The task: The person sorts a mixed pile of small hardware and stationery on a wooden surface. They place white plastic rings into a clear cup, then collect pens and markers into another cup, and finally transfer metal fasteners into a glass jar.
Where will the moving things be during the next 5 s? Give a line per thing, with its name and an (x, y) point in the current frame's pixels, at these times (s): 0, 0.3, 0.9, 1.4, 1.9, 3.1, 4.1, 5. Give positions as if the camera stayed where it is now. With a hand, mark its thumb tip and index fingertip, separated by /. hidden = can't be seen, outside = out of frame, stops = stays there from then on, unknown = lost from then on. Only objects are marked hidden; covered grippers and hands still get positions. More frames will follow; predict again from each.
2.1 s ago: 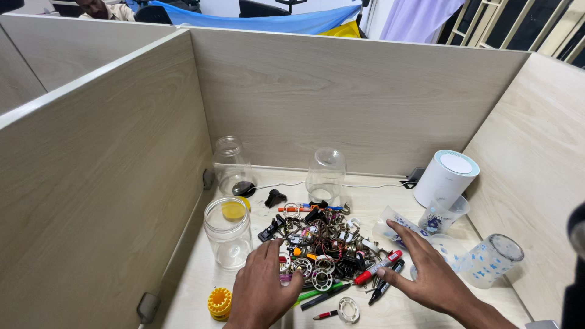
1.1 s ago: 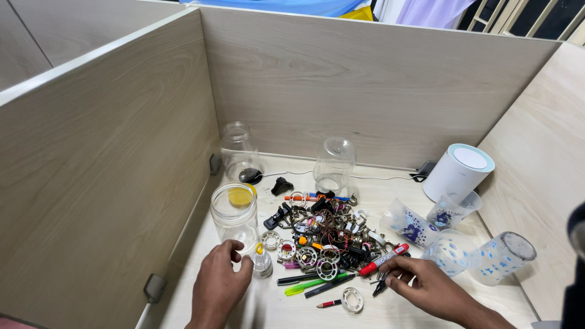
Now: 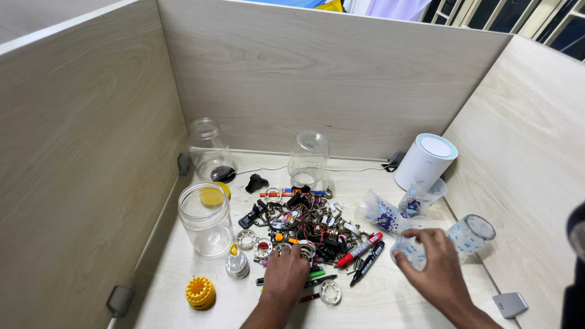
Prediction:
clear cup with blue dots: (416, 249) (417, 244) (382, 259) (380, 264) (391, 261) (389, 277) (376, 267) (376, 261)
white plastic ring: (305, 256) (304, 255) (357, 228) (367, 248) hidden hidden hidden hidden
white plastic ring: (331, 292) (331, 292) (331, 292) (331, 292) (338, 295) (337, 251) hidden hidden
left hand: (293, 274)/(294, 271) (297, 271)/(297, 264) (359, 235)/(345, 220) (375, 246)/(366, 234) (344, 305)/(348, 275) (347, 262)/(333, 242) (294, 260)/(294, 240) (268, 266)/(280, 249)
right hand: (394, 258)/(406, 239) (402, 262)/(442, 226) (372, 274)/(388, 230) (367, 277)/(382, 232) (378, 275)/(399, 234) (378, 289)/(391, 243) (365, 279)/(386, 234) (365, 276)/(387, 234)

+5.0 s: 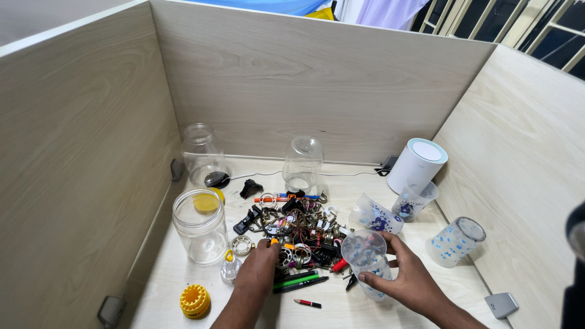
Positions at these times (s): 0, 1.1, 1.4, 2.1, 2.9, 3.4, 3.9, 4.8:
white plastic ring: hidden (329, 220) (357, 247) hidden hidden hidden hidden hidden
white plastic ring: (285, 257) hidden hidden hidden (289, 236) (350, 245) hidden hidden
left hand: (261, 269)/(274, 253) (332, 228)/(333, 215) (365, 253)/(373, 240) (284, 265)/(285, 259) (292, 250)/(289, 245) (358, 247)/(357, 239) (317, 223)/(318, 219) (300, 264)/(306, 237)
right hand: (357, 277)/(379, 236) (350, 271)/(371, 231) (353, 272)/(364, 227) (353, 269)/(375, 228) (351, 273)/(373, 231) (351, 280)/(361, 230) (353, 278)/(372, 234) (359, 278)/(380, 237)

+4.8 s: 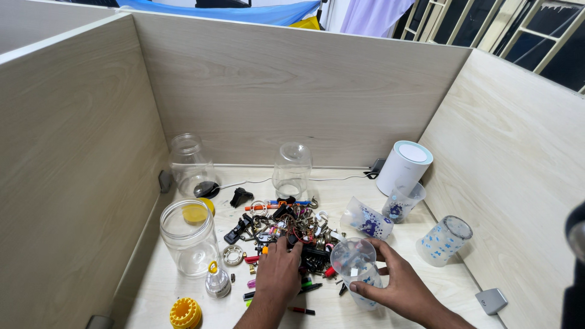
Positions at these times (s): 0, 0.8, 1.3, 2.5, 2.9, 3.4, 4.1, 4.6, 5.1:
clear cup with blue dots: (357, 270) (351, 267) (349, 264) (359, 275) (365, 276) (366, 276) (375, 274) (385, 277) (422, 289)
white plastic ring: hidden (293, 247) (307, 225) hidden hidden hidden hidden hidden hidden
white plastic ring: (232, 255) (232, 255) (232, 255) (232, 254) (253, 251) (281, 247) (370, 269) hidden hidden
white plastic ring: hidden hidden hidden (339, 237) (339, 237) (339, 237) (339, 237) (344, 231) (350, 226)
left hand: (290, 274)/(296, 246) (297, 254)/(287, 252) (312, 231)/(306, 230) (257, 266)/(251, 255) (251, 276)/(250, 264) (284, 256)/(276, 240) (360, 272)/(364, 265) (355, 243)/(351, 242) (342, 265)/(341, 249)
right hand: (348, 285)/(368, 241) (344, 281)/(362, 236) (340, 279)/(358, 237) (351, 292)/(367, 246) (356, 294)/(374, 250) (356, 292)/(372, 250) (359, 294)/(371, 246) (376, 297)/(392, 251) (413, 308)/(432, 265)

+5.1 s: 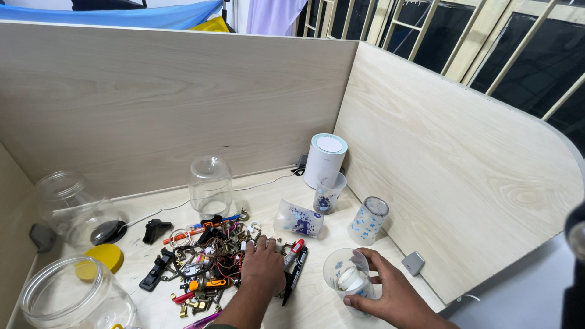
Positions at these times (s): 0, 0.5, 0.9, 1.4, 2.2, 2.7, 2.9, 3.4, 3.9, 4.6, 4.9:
clear cup with blue dots: (350, 275) (335, 273) (327, 268) (323, 273) (317, 274) (313, 270) (311, 268) (311, 260) (313, 263) (324, 244) (323, 248)
white plastic ring: (273, 234) (277, 227) (315, 250) (320, 270) hidden hidden hidden hidden hidden hidden hidden
black plastic clip mount: (156, 271) (156, 271) (156, 271) (156, 271) (156, 271) (135, 268) (130, 264) stops
left hand: (277, 273)/(275, 256) (289, 236)/(280, 223) (309, 263)/(312, 244) (311, 268)/(317, 260) (222, 289)/(207, 263) (190, 275)/(166, 269) (186, 269)/(158, 262) (189, 257)/(171, 241) (217, 267)/(223, 245) (211, 271)/(219, 253) (202, 260)/(208, 254)
right hand: (345, 298)/(355, 249) (327, 291)/(342, 244) (313, 289)/(325, 241) (311, 299)/(319, 246) (310, 298)/(323, 247) (306, 293)/(321, 246) (304, 290)/(318, 244) (302, 282)/(318, 236) (303, 287)/(318, 239) (309, 266)/(330, 220) (312, 270)/(330, 222)

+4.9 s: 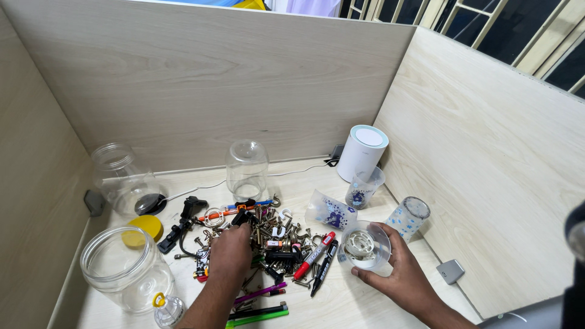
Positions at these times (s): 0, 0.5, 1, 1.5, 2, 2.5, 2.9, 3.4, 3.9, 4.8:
left hand: (238, 243)/(244, 239) (277, 255)/(281, 233) (297, 227)/(297, 220) (357, 253)/(371, 238) (258, 218)/(258, 213) (237, 244)/(241, 236) (229, 252)/(234, 245) (243, 255)/(251, 240) (243, 252)/(252, 241) (250, 241)/(245, 239)
right hand: (353, 271)/(373, 223) (354, 279)/(375, 232) (351, 275)/(372, 228) (345, 276)/(365, 227) (353, 277)/(374, 231) (349, 280)/(367, 234) (348, 280)/(368, 233) (347, 280)/(367, 234) (349, 278)/(367, 232) (347, 276)/(366, 229)

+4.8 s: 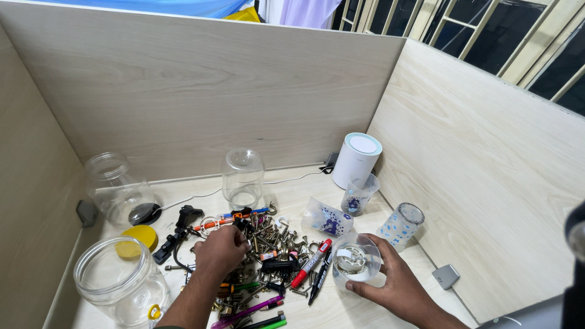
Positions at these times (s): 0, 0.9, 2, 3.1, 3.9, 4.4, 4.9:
clear cup with blue dots: (356, 260) (354, 260) (349, 263) (357, 267) (372, 265) stops
left hand: (247, 249)/(241, 247) (241, 237)/(238, 223) (309, 214)/(311, 207) outside (298, 242)/(280, 218) (305, 230)/(283, 223) (301, 237)/(281, 241)
right hand: (343, 283)/(361, 235) (342, 284)/(358, 237) (337, 286)/(354, 238) (345, 288)/(365, 241) (360, 287)/(379, 242) stops

